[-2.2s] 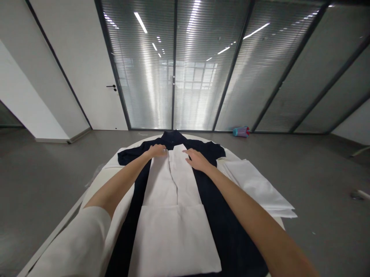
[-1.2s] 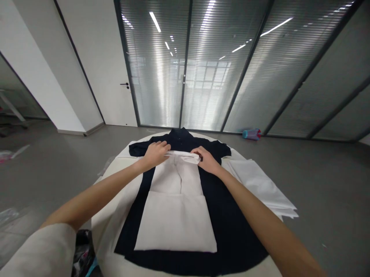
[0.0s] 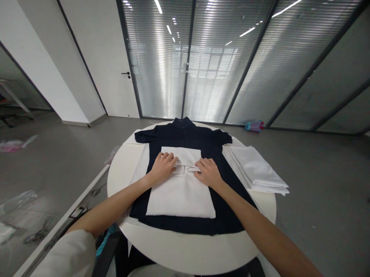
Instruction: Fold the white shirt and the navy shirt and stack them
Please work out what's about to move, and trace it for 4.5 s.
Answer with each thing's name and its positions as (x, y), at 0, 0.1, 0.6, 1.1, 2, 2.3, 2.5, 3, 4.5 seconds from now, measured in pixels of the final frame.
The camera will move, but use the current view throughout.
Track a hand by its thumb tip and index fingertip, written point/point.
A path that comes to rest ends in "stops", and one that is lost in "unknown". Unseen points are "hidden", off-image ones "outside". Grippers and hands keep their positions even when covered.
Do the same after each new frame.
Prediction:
left hand: (175, 165)/(177, 160) (179, 166)/(181, 159) (179, 165)/(183, 161) (174, 164)/(181, 161) (177, 154)/(180, 148) (176, 157)/(178, 148) (176, 157)/(178, 149) (174, 156)/(175, 149) (202, 223)/(199, 194)
right hand: (197, 169)/(196, 167) (197, 168)/(196, 166) (199, 167)/(198, 168) (198, 170)/(197, 168) (178, 154)/(179, 148) (180, 154)/(182, 147) (183, 152)/(185, 145) (182, 155)/(185, 149) (181, 155)/(183, 149)

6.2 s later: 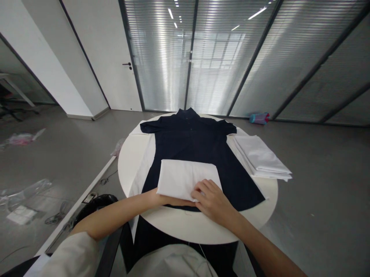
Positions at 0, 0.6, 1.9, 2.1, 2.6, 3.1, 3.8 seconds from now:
white shirt: (187, 181) (188, 180) (191, 158) (193, 158) (192, 159) (190, 160) (192, 152)
left hand: (193, 201)/(195, 192) (185, 178)/(191, 163) (179, 169)/(182, 165) (188, 157)/(187, 153) (184, 154)/(182, 148) (174, 148)/(169, 148) (181, 137)/(179, 135)
right hand: (194, 198)/(194, 199) (189, 204)/(190, 199) (205, 169)/(201, 163) (196, 151)/(193, 149) (197, 148)/(198, 142) (202, 149)/(206, 152) (207, 144)/(209, 133)

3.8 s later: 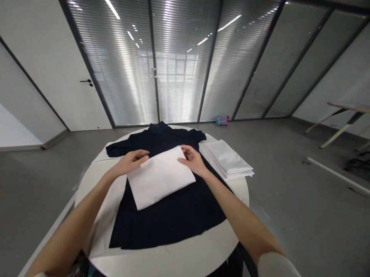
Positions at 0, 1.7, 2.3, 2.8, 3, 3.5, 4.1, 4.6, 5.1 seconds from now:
white shirt: (161, 176) (230, 153) (225, 153) (227, 154) stops
left hand: (151, 157)/(151, 154) (225, 150)/(223, 143) (211, 155)/(210, 147) (143, 159)/(137, 151) (143, 159)/(138, 151) (142, 160)/(137, 152) (123, 131)/(138, 130) (155, 155)/(152, 146) (131, 237)/(139, 212)

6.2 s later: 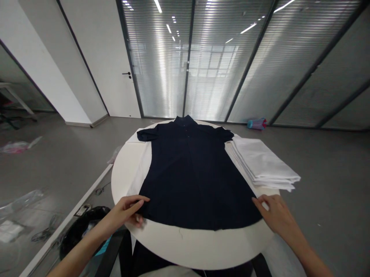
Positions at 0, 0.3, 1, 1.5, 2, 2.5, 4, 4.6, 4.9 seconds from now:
navy shirt: (190, 172) (189, 175) (185, 176) (185, 176) (185, 176) (182, 172) stops
left hand: (145, 201)/(148, 199) (139, 204)/(141, 204) (168, 140)/(166, 135) (165, 139)/(160, 133) (158, 137)/(154, 132) (138, 136)/(134, 135) (149, 142)/(151, 139) (156, 135)/(155, 136) (158, 144)/(158, 143)
right hand: (253, 198)/(258, 204) (256, 205)/(262, 214) (204, 155)/(205, 148) (197, 140)/(201, 136) (201, 139)/(205, 136) (201, 139)/(205, 137) (168, 133)/(169, 133) (172, 134)/(173, 129) (171, 132)/(172, 128)

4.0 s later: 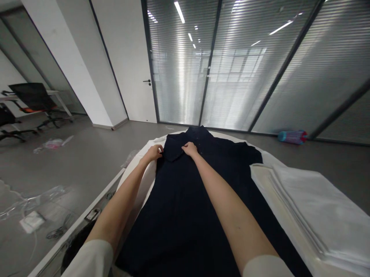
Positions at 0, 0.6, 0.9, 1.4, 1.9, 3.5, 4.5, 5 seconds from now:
left hand: (161, 157)/(163, 153) (168, 150)/(168, 150) (170, 161)/(170, 158) (171, 154)/(171, 149) (180, 145)/(180, 141) (185, 151)/(182, 144) (187, 139)/(191, 136) (214, 158)/(213, 156)
right hand: (183, 147)/(184, 147) (187, 149)/(188, 143) (186, 147)/(188, 141) (186, 152)/(186, 144) (183, 149)/(187, 146) (253, 149)/(257, 148) (217, 160)/(212, 159) (230, 149)/(228, 146)

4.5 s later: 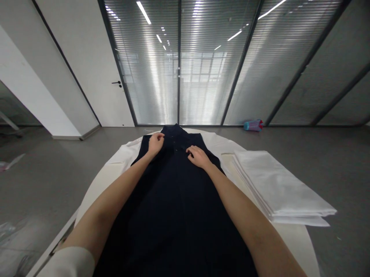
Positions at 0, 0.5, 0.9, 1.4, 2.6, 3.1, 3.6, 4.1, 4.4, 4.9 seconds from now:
navy shirt: (177, 198) (181, 195) (178, 195) (178, 195) (177, 205) (175, 206) (173, 224) (179, 201) (180, 198) (177, 199)
left hand: (160, 138)/(164, 136) (188, 153)/(188, 152) (190, 153)/(188, 148) (192, 157)/(189, 149) (100, 274)/(100, 260) (94, 270)/(105, 253) (83, 238)/(92, 218) (171, 131)/(165, 125) (173, 131)/(166, 125) (169, 141)/(171, 139)
right hand: (191, 155)/(186, 154) (200, 143)/(199, 140) (194, 149)/(199, 144) (192, 151)/(197, 146) (256, 241)/(253, 231) (268, 248)/(256, 225) (244, 257)/(237, 246) (211, 214)/(207, 212) stops

